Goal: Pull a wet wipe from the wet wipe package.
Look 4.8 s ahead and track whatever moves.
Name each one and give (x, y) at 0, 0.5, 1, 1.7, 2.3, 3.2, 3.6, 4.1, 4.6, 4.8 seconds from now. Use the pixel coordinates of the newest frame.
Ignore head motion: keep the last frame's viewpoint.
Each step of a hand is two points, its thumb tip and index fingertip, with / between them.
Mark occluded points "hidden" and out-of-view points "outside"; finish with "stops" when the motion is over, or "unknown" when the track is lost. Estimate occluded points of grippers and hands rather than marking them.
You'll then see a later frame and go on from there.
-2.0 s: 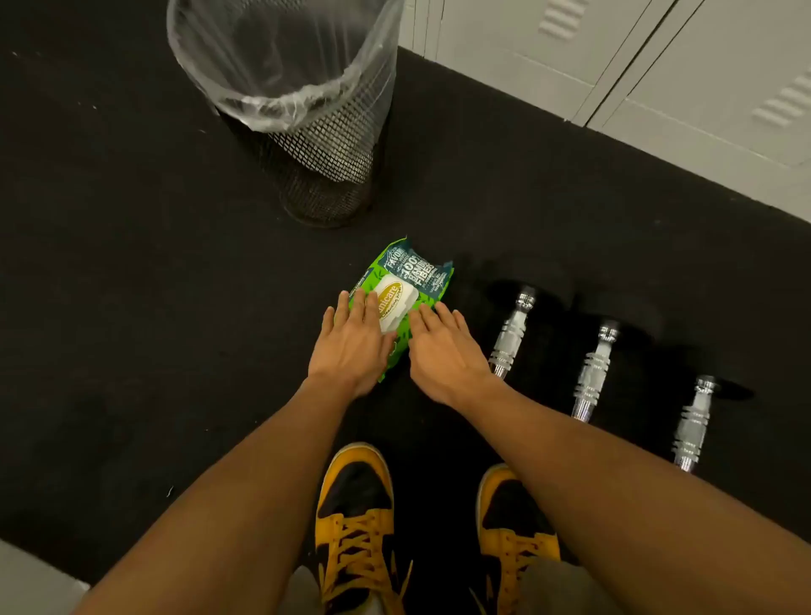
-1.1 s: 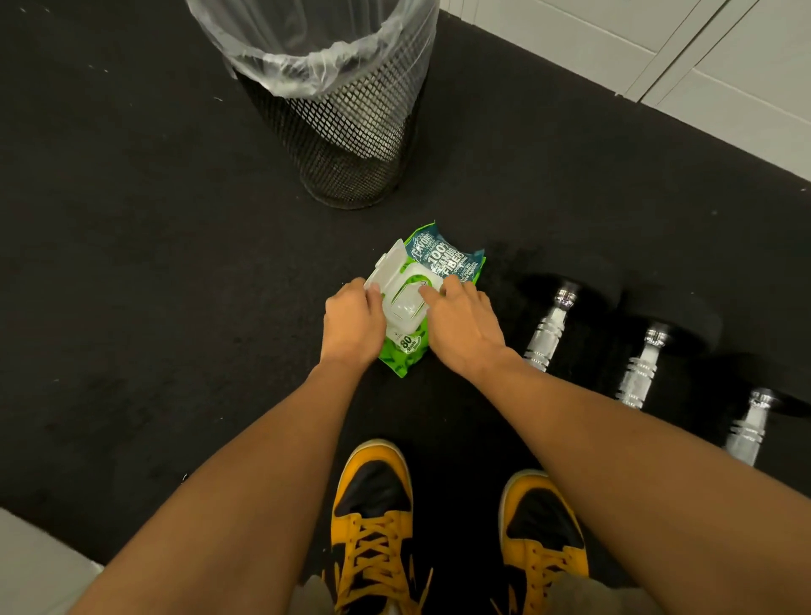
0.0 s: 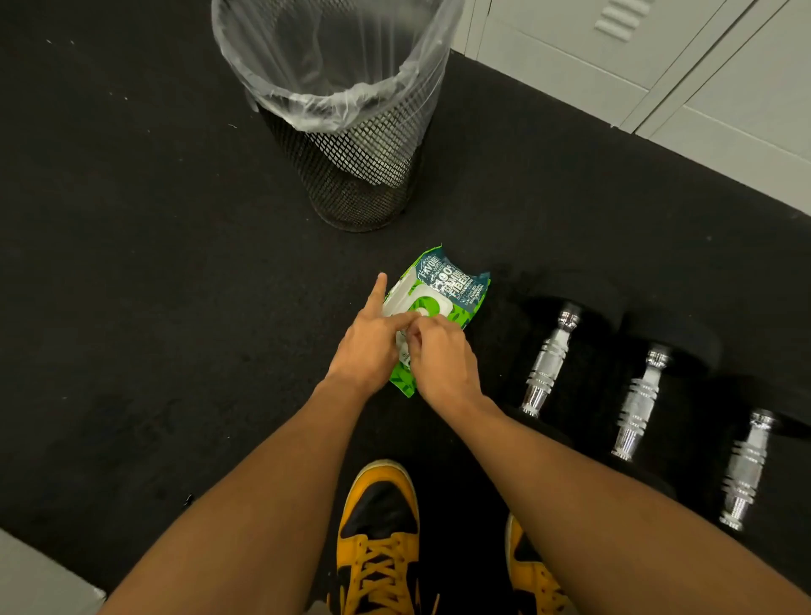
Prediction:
white wet wipe: hidden hidden hidden hidden hidden (423, 322) (439, 313) (464, 278) (518, 238) (525, 237)
left hand: (400, 337)/(424, 313) (394, 348)/(413, 338) (389, 352)/(415, 346) (398, 348)/(412, 339) (396, 344)/(413, 337) (401, 350)/(416, 343) (400, 345)/(416, 338) (403, 332)/(423, 319) (420, 315)/(425, 308) (414, 311)/(417, 295)
right hand: (413, 329)/(412, 327) (414, 336)/(413, 332) (417, 317)/(422, 314) (409, 327)/(416, 311) (450, 306)/(438, 290) (426, 314)/(424, 316) (459, 312)/(454, 305) (504, 261)/(504, 253) (559, 193)/(555, 187) (564, 189)/(561, 184)

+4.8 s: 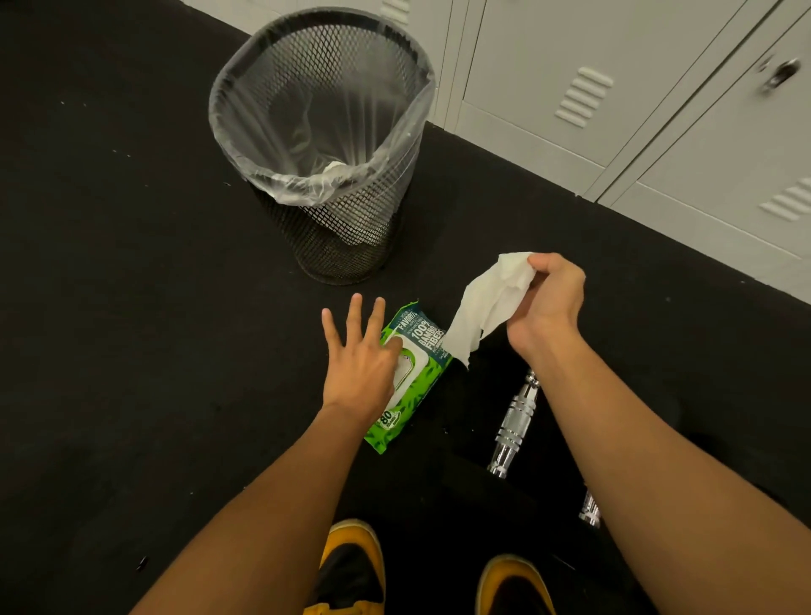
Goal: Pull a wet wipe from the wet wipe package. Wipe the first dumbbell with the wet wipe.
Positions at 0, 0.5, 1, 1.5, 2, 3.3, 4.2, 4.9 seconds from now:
green wet wipe package: (404, 373) (384, 368) stops
white wet wipe: (488, 301) (533, 299) (615, 374) (600, 422) (547, 415) (606, 469) (601, 476) (541, 412)
left hand: (386, 366)/(389, 350) (513, 359)/(505, 295) (540, 370)/(567, 375) (563, 408)/(574, 390) (538, 376)/(609, 377) (538, 441)/(552, 478) (531, 504)/(488, 465) (527, 497)/(467, 461)
right hand: (520, 260)/(519, 255) (575, 255)/(571, 246) (689, 233)/(660, 231) (684, 317)/(635, 293) (586, 440)/(537, 406) (641, 453)/(614, 422) (621, 482)/(612, 457) (559, 404)/(548, 406)

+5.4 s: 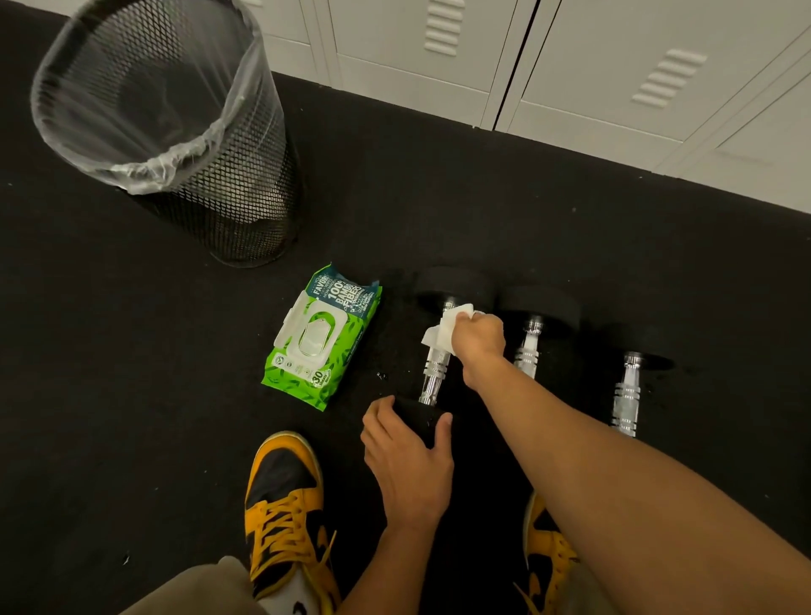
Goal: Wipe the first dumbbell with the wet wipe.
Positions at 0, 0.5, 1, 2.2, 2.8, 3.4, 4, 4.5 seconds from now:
white wet wipe: (446, 330) (449, 334) (445, 359) (442, 315) (427, 355) (417, 389) (437, 308) (436, 327)
right hand: (465, 316)/(466, 318) (453, 328)/(449, 338) (446, 364)/(458, 377) (464, 339)/(442, 302) (447, 375)/(425, 352) (440, 396)/(411, 390) (459, 330)/(434, 305) (449, 354)/(426, 331)

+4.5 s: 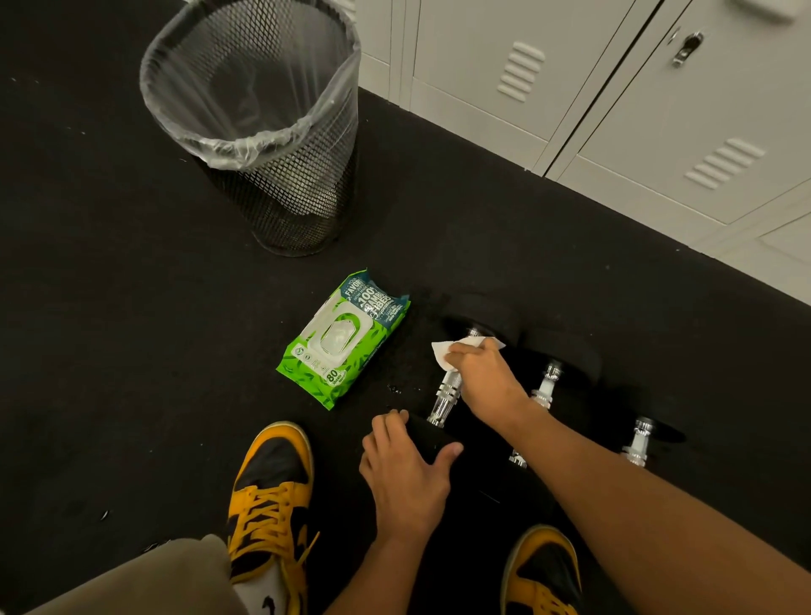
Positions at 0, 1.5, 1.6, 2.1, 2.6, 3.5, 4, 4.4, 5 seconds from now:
white wet wipe: (456, 351) (444, 347) (450, 326) (454, 351) (424, 396) (479, 341) (461, 343) (446, 360) (427, 382)
black dumbbell with chrome handle: (454, 379) (454, 379) (456, 379) (457, 379) (458, 377) (451, 375) (447, 376) (445, 372) (439, 368)
left hand: (460, 436)/(406, 407) (461, 438)/(404, 407) (461, 437)/(405, 408) (461, 437)/(404, 406) (461, 437)/(404, 408) (440, 429)/(394, 403) (427, 425)/(388, 402) (425, 424)/(385, 399) (409, 415)/(374, 395)
right hand: (464, 381)/(446, 353) (465, 362)/(443, 343) (469, 347)/(452, 331) (450, 380)/(449, 361) (439, 405)/(433, 386) (493, 367)/(472, 340) (466, 366)/(445, 343) (458, 387)/(434, 370) (443, 412)/(410, 402)

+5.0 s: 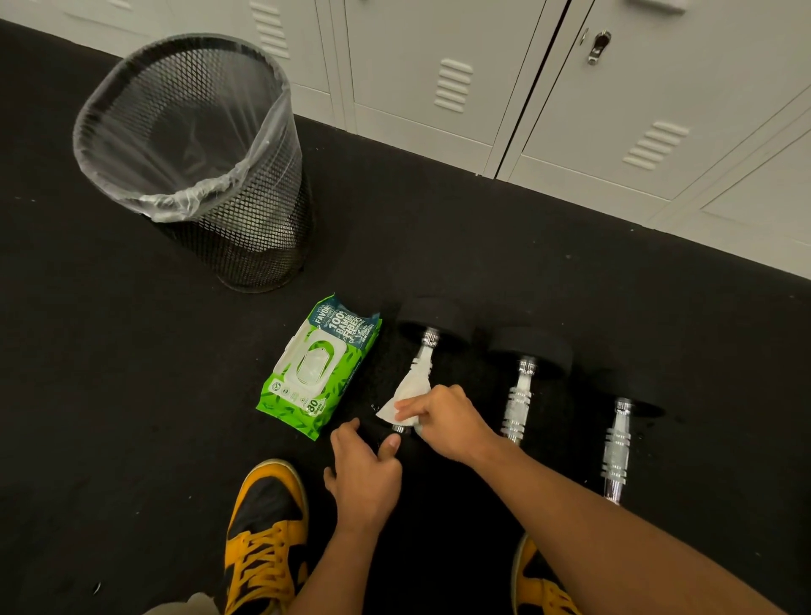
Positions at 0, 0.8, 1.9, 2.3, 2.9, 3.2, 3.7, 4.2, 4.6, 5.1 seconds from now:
white wet wipe: (407, 397) (416, 347) (402, 396) (400, 417) (409, 347) (404, 375) (396, 406) (397, 404) (392, 410) (364, 390)
black dumbbell with chrome handle: (416, 382) (407, 380) (400, 376) stops
left hand: (391, 433)/(356, 419) (373, 426)/(334, 406) (386, 431)/(331, 414) (377, 427)/(328, 412) (365, 423)/(326, 409) (364, 422)/(327, 408) (364, 422)/(329, 408) (370, 424)/(329, 408) (378, 427)/(326, 411) (385, 429)/(328, 411)
right hand: (426, 424)/(393, 419) (437, 370)/(417, 345) (410, 407)/(396, 391) (413, 417)/(388, 413) (408, 355)/(404, 336) (406, 386)/(401, 374) (393, 425)/(396, 410) (390, 424)/(396, 410) (389, 413)/(386, 406) (379, 393)/(373, 391)

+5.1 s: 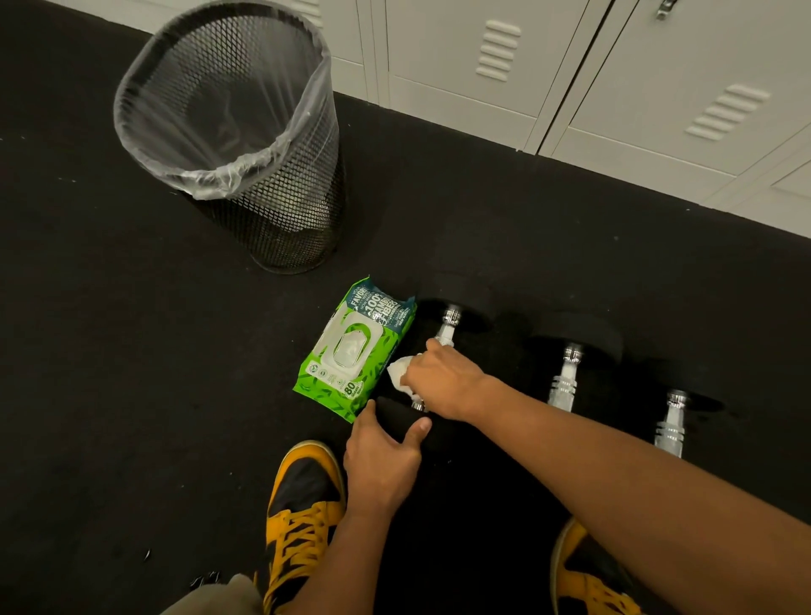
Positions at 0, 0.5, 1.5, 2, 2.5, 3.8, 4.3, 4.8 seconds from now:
white wet wipe: (403, 374) (431, 321) (427, 375) (435, 367) (454, 335) (437, 385) (456, 335) (450, 334)
right hand: (418, 378)/(411, 376) (449, 342)/(425, 320) (453, 396)/(424, 390) (455, 379)/(435, 370) (470, 337)/(464, 319) (443, 394)/(438, 377) (455, 346)/(463, 331) (465, 340)/(447, 332)

